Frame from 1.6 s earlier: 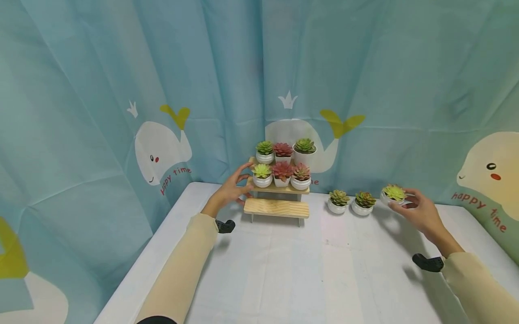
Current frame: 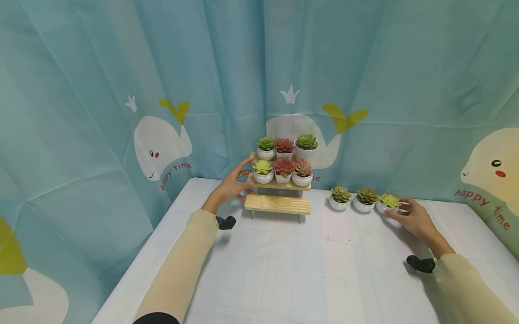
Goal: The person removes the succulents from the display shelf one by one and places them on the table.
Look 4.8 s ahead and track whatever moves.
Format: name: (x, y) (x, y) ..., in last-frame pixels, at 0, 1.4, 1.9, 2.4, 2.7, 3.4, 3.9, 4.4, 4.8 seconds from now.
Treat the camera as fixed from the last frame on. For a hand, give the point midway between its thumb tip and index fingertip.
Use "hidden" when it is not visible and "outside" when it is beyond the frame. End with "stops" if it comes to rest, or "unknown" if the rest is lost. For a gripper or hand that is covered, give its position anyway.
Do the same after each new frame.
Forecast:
right hand: (393, 205) (393, 202) (397, 188) (396, 178) (397, 175) (391, 172) (375, 169) (356, 167) (341, 167)

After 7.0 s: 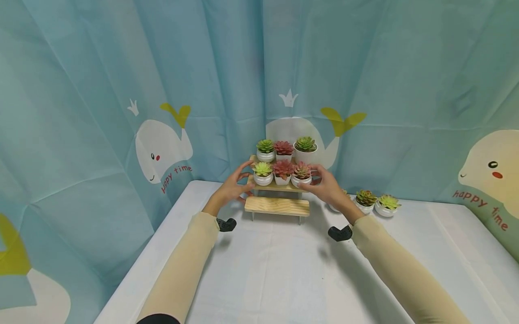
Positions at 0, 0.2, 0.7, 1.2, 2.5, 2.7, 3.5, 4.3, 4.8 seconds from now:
pink succulent in round white pot: (302, 176) (302, 175) (301, 176) (310, 177) (328, 198) (332, 203) (340, 217) (339, 223) (340, 223)
right hand: (302, 176) (302, 176) (302, 177) (310, 179) (328, 200) (332, 205) (340, 219) (341, 226) (340, 227)

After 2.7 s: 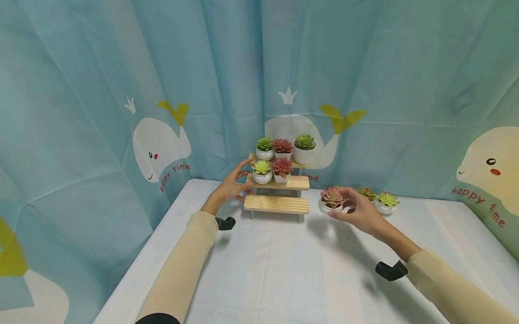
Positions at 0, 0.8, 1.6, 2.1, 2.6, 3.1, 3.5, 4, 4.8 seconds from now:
pink succulent in round white pot: (332, 201) (340, 215) (339, 221) stops
right hand: (332, 203) (340, 217) (340, 224) (340, 225) (340, 225) (339, 222) (344, 216) (347, 199) (330, 180)

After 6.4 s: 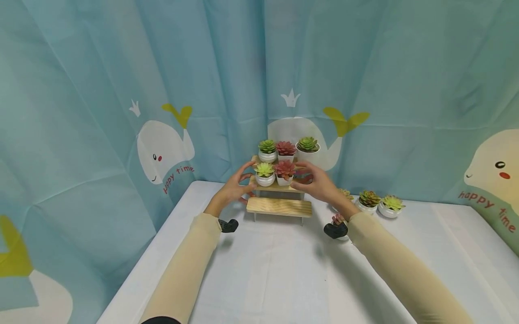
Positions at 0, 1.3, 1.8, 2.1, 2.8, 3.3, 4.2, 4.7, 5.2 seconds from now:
red succulent in square white pot: (285, 173) (284, 173) (282, 174) (282, 174) (289, 174) (299, 177) (349, 189) (374, 199) (382, 208)
right hand: (292, 174) (286, 176) (286, 177) (286, 177) (292, 177) (303, 178) (353, 192) (377, 201) (385, 210)

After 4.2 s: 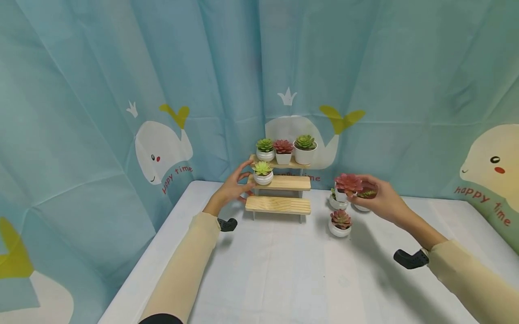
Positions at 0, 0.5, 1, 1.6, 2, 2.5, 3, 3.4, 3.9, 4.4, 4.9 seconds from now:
red succulent in square white pot: (346, 186) (372, 196) (380, 205) (377, 216) (375, 220) stops
right hand: (350, 189) (375, 198) (383, 207) (379, 218) (377, 221) (375, 224) (375, 225) (375, 226) (377, 225) (382, 219) (386, 203)

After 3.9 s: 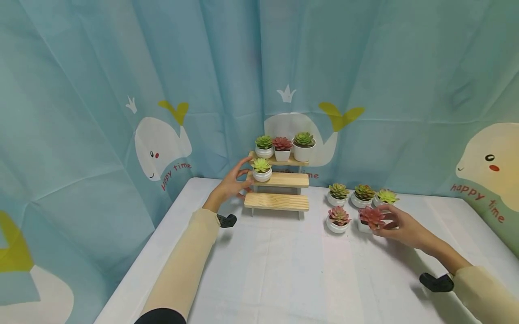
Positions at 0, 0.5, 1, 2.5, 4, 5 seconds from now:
right hand: (374, 222) (379, 215) (383, 200) (288, 168) (263, 169) (263, 171)

